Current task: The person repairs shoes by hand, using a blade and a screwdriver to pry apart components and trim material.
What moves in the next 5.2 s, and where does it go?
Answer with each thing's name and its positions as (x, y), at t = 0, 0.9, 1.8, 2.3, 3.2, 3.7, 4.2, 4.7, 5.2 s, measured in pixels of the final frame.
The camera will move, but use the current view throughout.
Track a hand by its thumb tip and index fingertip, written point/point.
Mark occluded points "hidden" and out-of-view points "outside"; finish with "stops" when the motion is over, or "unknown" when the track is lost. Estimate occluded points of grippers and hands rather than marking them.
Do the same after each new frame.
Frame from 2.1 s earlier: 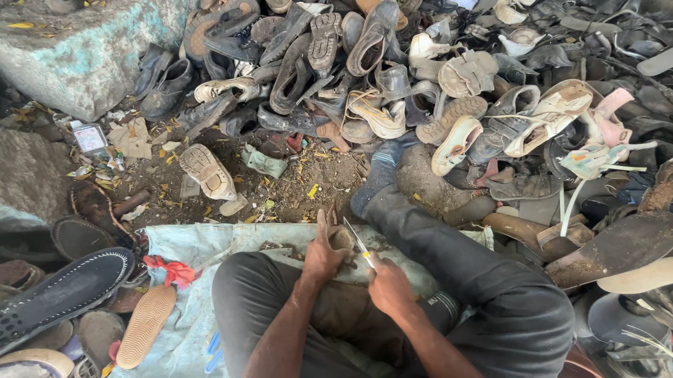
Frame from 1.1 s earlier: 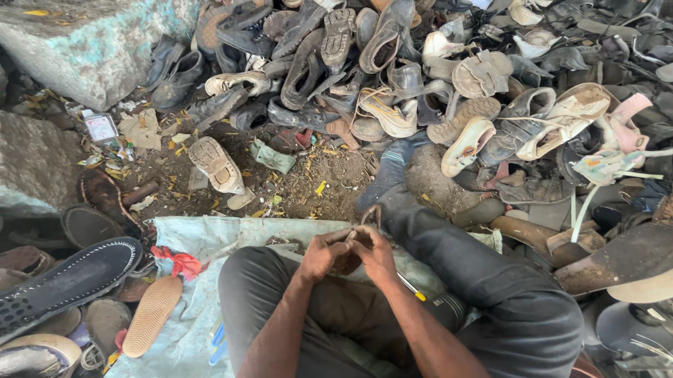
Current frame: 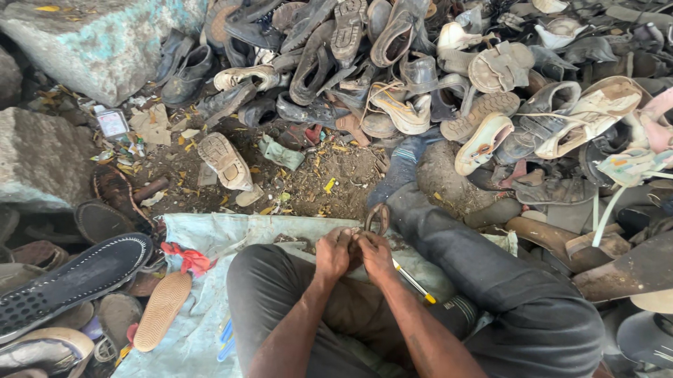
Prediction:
knife with yellow and white handle: (407, 276) (395, 247) (377, 253) (374, 255) (372, 248) (371, 248) (389, 242) (376, 230) (366, 228)
left hand: (346, 230)/(348, 230) (363, 236)/(359, 220) (368, 253)/(349, 226) (366, 251)/(347, 226) (363, 257)/(354, 229) (362, 256)/(349, 230) (361, 255)/(342, 221) (364, 252)/(359, 235) (337, 238)/(338, 227)
right hand: (357, 237)/(355, 247) (403, 271)/(403, 265) (382, 276)/(385, 254) (381, 281)/(383, 257) (376, 269)/(378, 248) (374, 271)/(377, 251) (383, 261)/(389, 251) (363, 250)/(364, 252) (356, 250)/(362, 245)

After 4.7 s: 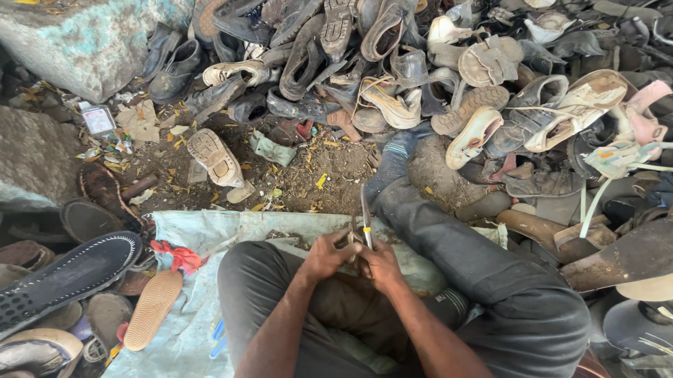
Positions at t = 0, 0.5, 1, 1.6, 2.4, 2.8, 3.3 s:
knife with yellow and white handle: (367, 225) (358, 223) (391, 228) (367, 234) (375, 247) (390, 232) (356, 220)
worn brown shoe: (348, 247) (342, 240) (339, 232) (340, 235) (344, 246) (354, 235) (340, 220)
left hand: (356, 247)/(351, 230) (329, 234)/(330, 223) (313, 208)/(316, 208) (308, 193)/(314, 206) (330, 188)/(324, 195) (338, 229)/(338, 226) (336, 214)/(329, 222)
right hand: (355, 245)/(356, 248) (348, 245)/(354, 241) (368, 251)/(367, 249) (357, 256)/(356, 254) (364, 279)/(361, 259) (372, 253)/(374, 256) (344, 247)/(361, 232)

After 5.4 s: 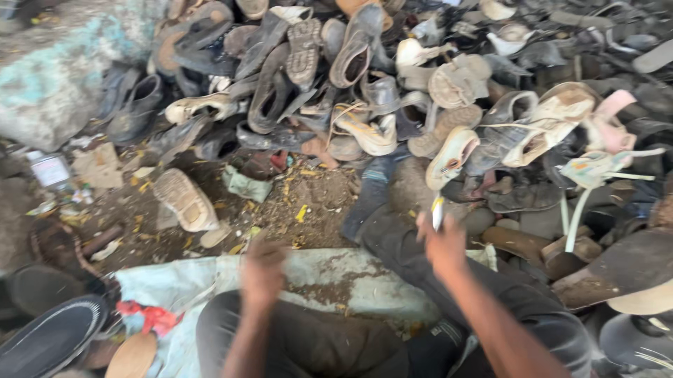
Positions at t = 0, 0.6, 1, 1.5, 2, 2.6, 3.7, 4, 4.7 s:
knife with yellow and white handle: (439, 205) (348, 210) (369, 252) (367, 279) (375, 270) (345, 252) (354, 280) (342, 271) (340, 272)
small cream shoe: (451, 158) (346, 209) (316, 244) (327, 245) (334, 242) (333, 244) (322, 241) stops
left hand: (272, 262)/(273, 245) (303, 232)/(313, 233) (322, 251)/(306, 240) (324, 262)/(319, 260) (334, 253)/(332, 250) (337, 261)/(334, 252) (314, 249)/(311, 245) (321, 254)/(317, 250) (322, 254)/(319, 252)
right hand: (426, 220)/(432, 224) (371, 222)/(372, 213) (354, 274)/(361, 265) (373, 289)/(366, 289) (374, 294)/(380, 284) (351, 266)/(354, 263) (357, 297)/(359, 288) (345, 285)/(350, 280) (343, 282)/(345, 279)

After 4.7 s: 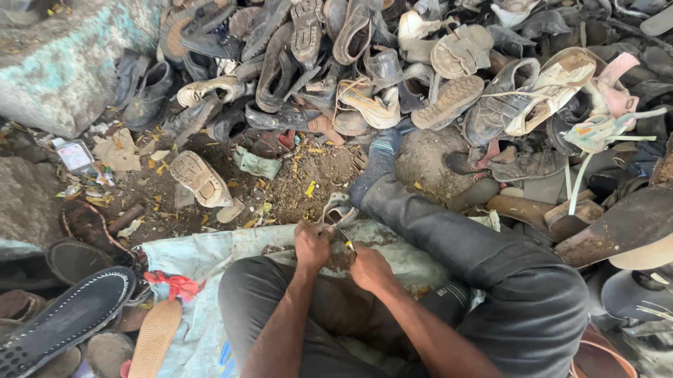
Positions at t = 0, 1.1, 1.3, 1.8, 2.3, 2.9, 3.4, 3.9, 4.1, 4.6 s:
knife with yellow and white handle: (349, 245) (358, 253) (352, 254) (358, 276) (358, 282) (346, 267) (345, 264) (368, 267) (368, 271) (386, 259)
small cream shoe: (335, 215) (340, 221) (338, 222) (345, 224) (349, 222) (348, 222) (345, 222) (345, 223) (342, 228) (344, 215)
left hand: (331, 229)/(328, 227) (343, 234)/(338, 238) (343, 233)/(338, 237) (348, 239)/(350, 240) (347, 238)/(351, 233) (340, 237)/(346, 235) (331, 234)/(334, 227) (333, 241)/(347, 226) (329, 242)/(343, 230) (358, 239)/(361, 233)
right hand: (352, 254)/(354, 252) (360, 260)/(360, 272) (353, 264)/(351, 272) (355, 281)/(356, 288) (350, 285)/(352, 287) (343, 261)/(338, 266) (340, 253)/(337, 259) (368, 277)/(368, 287) (370, 280)/(371, 292) (384, 266)/(387, 277)

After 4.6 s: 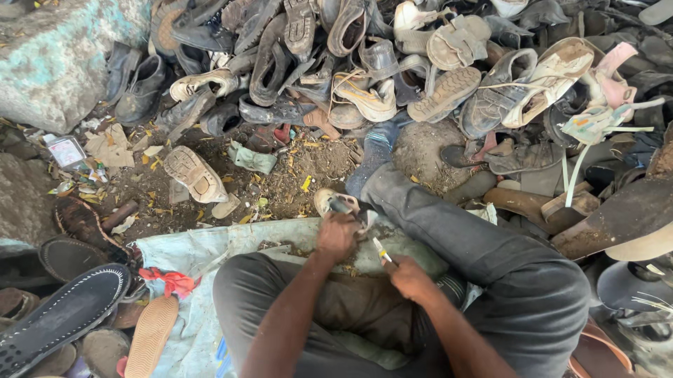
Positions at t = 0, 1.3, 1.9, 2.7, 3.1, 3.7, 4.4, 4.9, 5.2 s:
knife with yellow and white handle: (383, 253) (359, 240) (352, 247) (367, 249) (362, 238) (355, 246) (352, 268) (364, 260) (369, 254)
small cream shoe: (341, 210) (334, 209) (332, 208) (332, 238) (328, 234) (327, 228) (329, 220) (340, 222) (343, 214)
left hand: (354, 233)/(358, 227) (354, 215)/(346, 219) (350, 210)/(344, 212) (351, 226)/(352, 224) (347, 223)/(346, 223) (343, 217)/(337, 220) (335, 215)/(331, 210) (347, 222)/(347, 214) (350, 218)/(348, 215)
right hand: (381, 260)/(384, 271) (356, 249)/(360, 259) (348, 257)/(351, 261) (366, 257)/(368, 259) (360, 244)/(363, 244) (355, 253)/(357, 254) (351, 275)/(356, 278) (360, 267)/(365, 264) (367, 261)/(372, 261)

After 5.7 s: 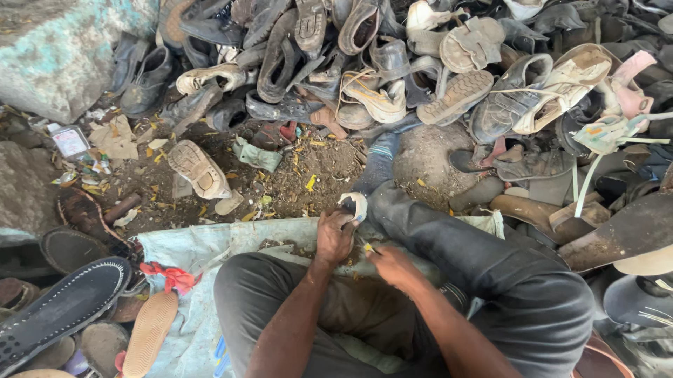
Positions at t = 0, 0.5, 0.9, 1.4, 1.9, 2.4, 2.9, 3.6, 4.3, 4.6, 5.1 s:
knife with yellow and white handle: (367, 247) (368, 263) (368, 268) (366, 270) (365, 265) (363, 272) (362, 271) (381, 251) (370, 257) (369, 253) (371, 250)
small cream shoe: (350, 215) (349, 214) (350, 216) (352, 217) (353, 215) (351, 216) (335, 215) (350, 230) (353, 234) stops
left hand: (355, 222)/(353, 221) (352, 220)/(350, 216) (353, 218)/(352, 214) (354, 219)/(355, 215) (354, 218)/(355, 215) (353, 216)/(353, 214) (345, 253)/(353, 242) (365, 234)/(360, 234) (359, 238)/(357, 236) stops
right hand: (368, 254)/(374, 261) (368, 271)/(372, 277) (367, 274)/(371, 278) (364, 272)/(367, 276) (364, 270)/(364, 280) (365, 281)/(359, 284) (363, 280)/(360, 288) (384, 259)/(382, 265) (367, 266)/(371, 270) (368, 265)/(372, 271) (367, 262)/(371, 264)

